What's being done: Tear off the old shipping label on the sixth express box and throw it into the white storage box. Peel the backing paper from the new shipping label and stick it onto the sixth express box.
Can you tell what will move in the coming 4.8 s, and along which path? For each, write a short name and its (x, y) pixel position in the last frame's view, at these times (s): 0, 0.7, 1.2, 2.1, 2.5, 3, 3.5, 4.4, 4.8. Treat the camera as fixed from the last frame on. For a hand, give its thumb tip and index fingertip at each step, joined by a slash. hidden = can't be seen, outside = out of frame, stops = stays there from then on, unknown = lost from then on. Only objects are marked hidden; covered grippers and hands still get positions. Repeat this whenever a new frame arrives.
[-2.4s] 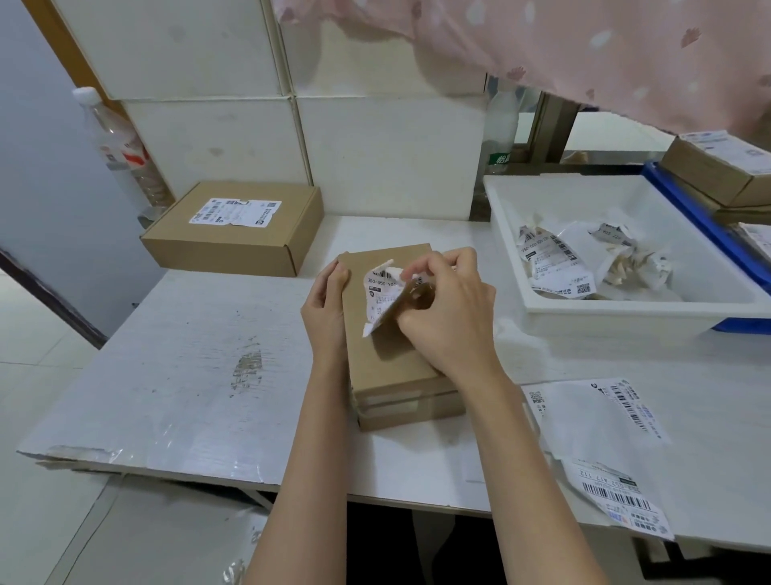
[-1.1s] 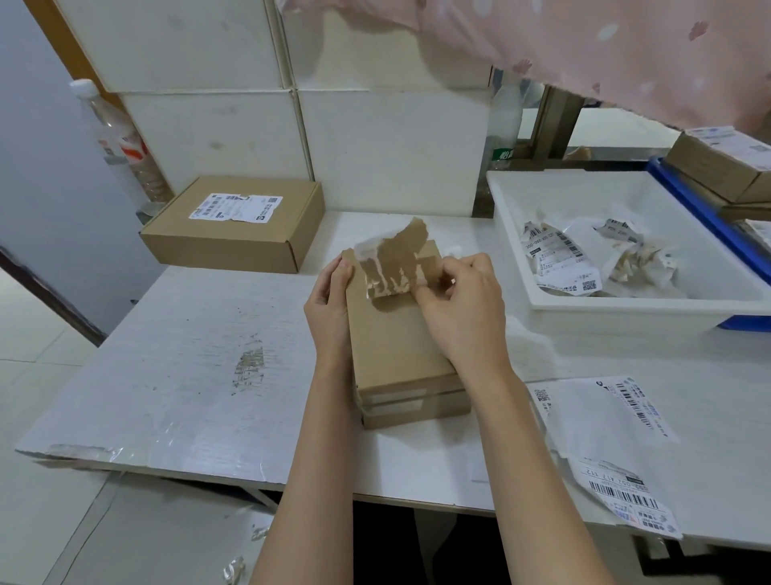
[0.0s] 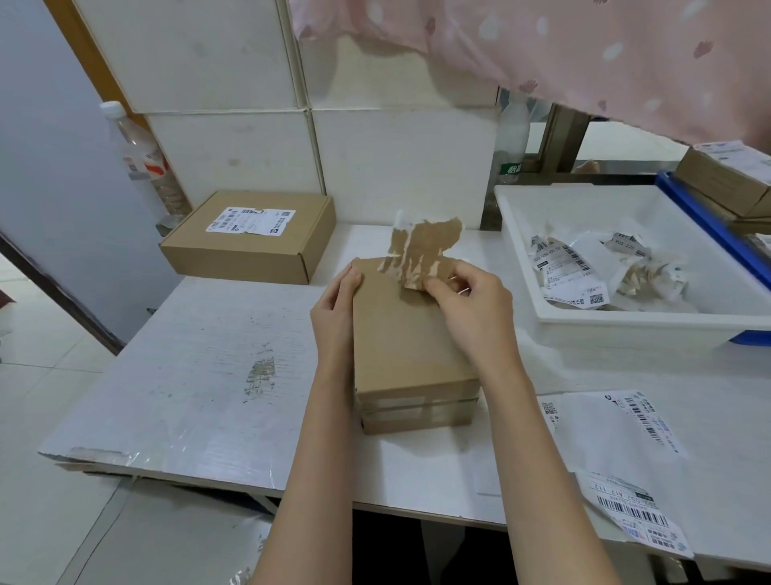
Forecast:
small taped cardboard box: (410, 340) (341, 331) stops
torn old shipping label: (420, 250) (580, 227) (580, 255) (600, 243) (608, 248) stops
new white shipping label: (608, 422) (608, 422) (608, 422) (608, 422) (608, 422) (599, 368) (539, 369) (494, 296) (499, 291)
left hand: (358, 275)/(357, 271) (501, 242)/(489, 237) (531, 284)/(540, 291) (483, 294)/(488, 300) (578, 379)/(558, 377) (547, 358)/(545, 361) (489, 330)/(492, 341) (501, 301)/(488, 312) (482, 303)/(487, 305)
right hand: (425, 276)/(441, 298) (574, 248)/(568, 246) (626, 279)/(634, 252) (627, 258)/(624, 265) (708, 323)/(673, 342) (698, 323)/(666, 346) (551, 352)/(556, 369) (491, 321)/(479, 299) (494, 311)/(492, 299)

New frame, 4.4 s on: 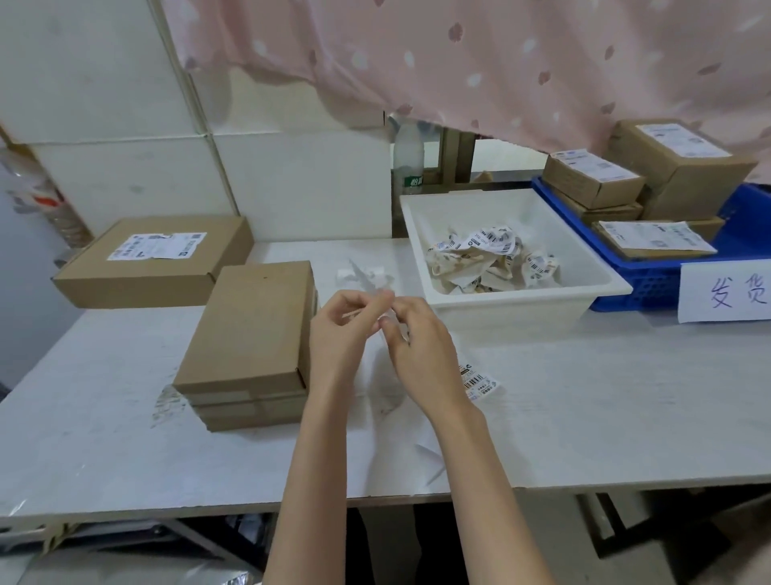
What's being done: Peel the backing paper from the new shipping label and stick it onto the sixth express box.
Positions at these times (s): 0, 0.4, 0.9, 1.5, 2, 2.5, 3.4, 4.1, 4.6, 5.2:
new white shipping label: (367, 287) (368, 279) (358, 275) (355, 284) (358, 283) (375, 282) (385, 283) (398, 301) (443, 264) (435, 240)
translucent label backing paper: hidden hidden hidden hidden hidden hidden (372, 315) (367, 330) (383, 314) (402, 350)
left hand: (388, 294)/(381, 306) (375, 298)/(381, 300) (378, 293)/(383, 299) (380, 295)/(384, 300) (378, 295)/(386, 296) (383, 290)/(394, 295) (404, 293)/(379, 279) (361, 322)/(343, 290) (358, 333)/(366, 305) (375, 295)/(384, 283)
right hand: (386, 314)/(375, 296) (385, 304)/(382, 293) (390, 302)/(384, 306) (390, 305)/(384, 310) (389, 300)/(385, 307) (394, 289)/(392, 294) (420, 274)/(396, 299) (435, 288)/(427, 300) (478, 261)/(473, 265) (463, 240)/(453, 247)

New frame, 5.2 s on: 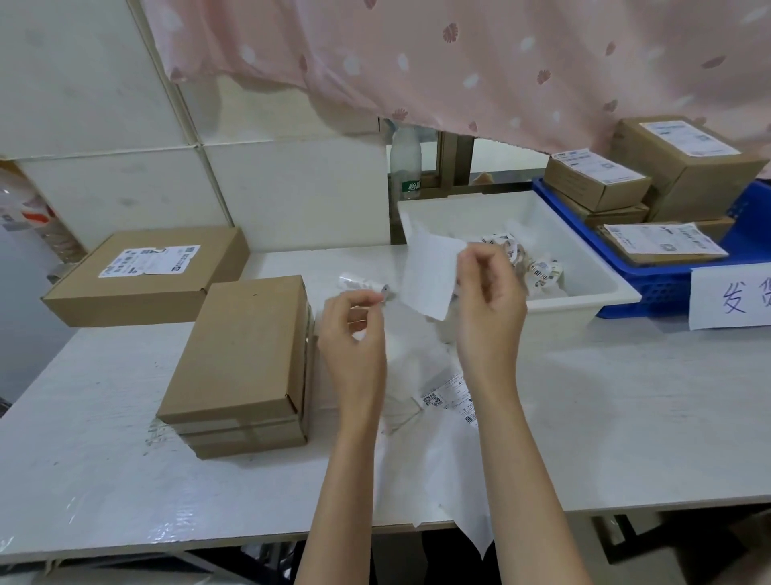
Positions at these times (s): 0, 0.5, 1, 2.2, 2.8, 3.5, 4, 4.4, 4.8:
new white shipping label: (431, 273) (389, 253) (393, 272) (228, 330) (241, 323) (243, 333) (253, 336) (259, 334) (265, 332)
left hand: (373, 311)/(382, 299) (373, 270)/(398, 278) (371, 281)/(377, 278) (203, 334)/(207, 360) (214, 328)/(216, 337) (234, 336)/(174, 330) (228, 338)/(227, 284) (222, 327)/(236, 287) (240, 314)/(239, 288)
right hand: (463, 254)/(453, 262) (394, 284)/(389, 280) (416, 283)/(411, 309) (255, 321)/(255, 340) (273, 326)/(276, 341) (277, 331)/(292, 326) (284, 321)/(250, 298) (288, 316)/(267, 279) (259, 317)/(279, 277)

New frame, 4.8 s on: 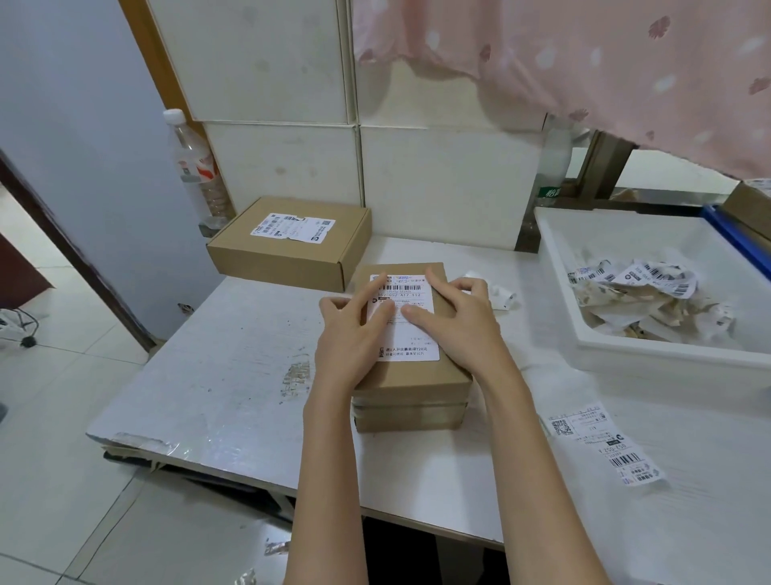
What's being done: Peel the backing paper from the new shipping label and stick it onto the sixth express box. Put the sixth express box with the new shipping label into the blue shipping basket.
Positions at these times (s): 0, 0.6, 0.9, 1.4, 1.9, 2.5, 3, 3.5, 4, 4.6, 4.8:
small taped cardboard box: (407, 346) (414, 348) (413, 347) (409, 333) (441, 302) (599, 287) outside outside outside (766, 184) outside
new white shipping label: (404, 317) (407, 318) (406, 318) (410, 305) (459, 269) (718, 248) outside outside outside outside outside
left hand: (386, 295)/(385, 270) (412, 320)/(381, 270) (393, 348)/(359, 285) (398, 324)/(372, 297) (441, 288)/(403, 268) (653, 256)/(594, 228) outside outside outside outside outside
right hand: (404, 302)/(423, 266) (419, 358)/(417, 290) (426, 350)/(441, 276) (428, 321)/(442, 294) (484, 284)/(488, 263) (731, 265)/(730, 239) outside outside outside outside outside

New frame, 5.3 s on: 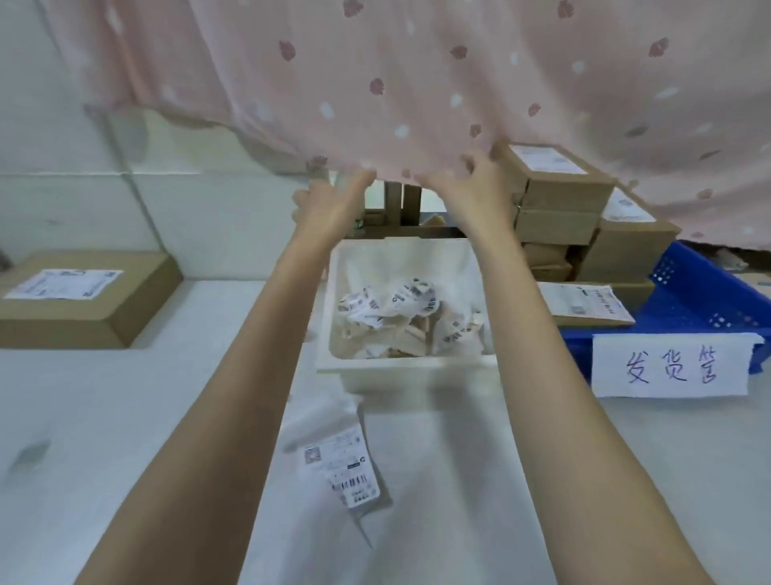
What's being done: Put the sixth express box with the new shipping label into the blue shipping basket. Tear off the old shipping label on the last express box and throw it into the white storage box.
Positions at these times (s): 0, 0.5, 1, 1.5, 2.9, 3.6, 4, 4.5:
wide flat cardboard box: (75, 297) (75, 297) (75, 297) (69, 301) (148, 404) (168, 401) (156, 403) (154, 402)
old white barcode label: (63, 283) (63, 283) (63, 283) (50, 283) (45, 416) outside stops
left hand: (370, 170)/(324, 180) (116, 270)/(51, 274) outside outside (58, 441)/outside (29, 397)/(18, 382) (14, 408)/(31, 396) (15, 407)/(23, 395)
right hand: (413, 168)/(454, 152) (166, 273)/(222, 245) (82, 295)/(130, 295) (95, 297)/(130, 300) (188, 383)/(227, 370) (123, 364)/(105, 364) (106, 371)/(88, 373) (108, 368)/(92, 372)

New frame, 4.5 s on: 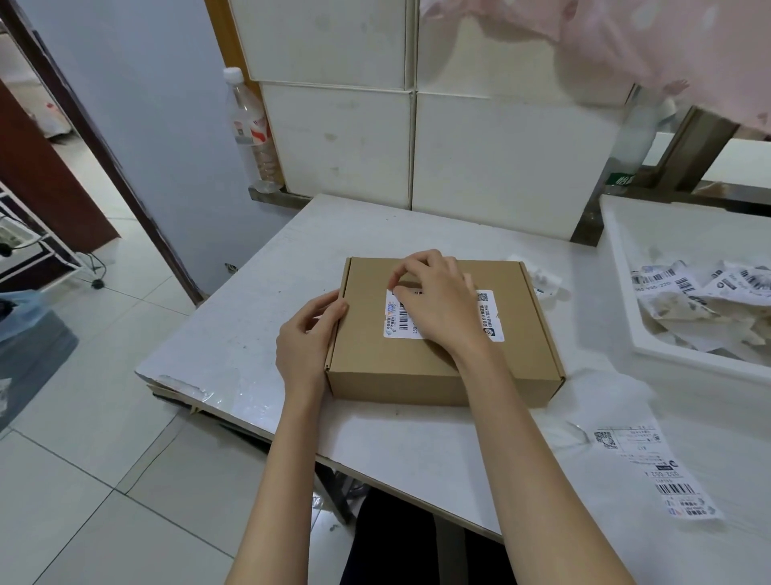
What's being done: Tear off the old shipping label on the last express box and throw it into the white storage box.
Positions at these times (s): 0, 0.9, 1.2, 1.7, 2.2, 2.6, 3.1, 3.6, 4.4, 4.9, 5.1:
right hand: (401, 284)/(387, 284) (407, 285)/(398, 283) (393, 284)/(390, 284) (401, 283)/(398, 290) (384, 280)/(411, 299) (388, 279)/(407, 310) (403, 292)/(407, 309) (392, 282)/(410, 311) (397, 300)/(409, 317) (380, 287)/(410, 300) (374, 317)/(397, 311)

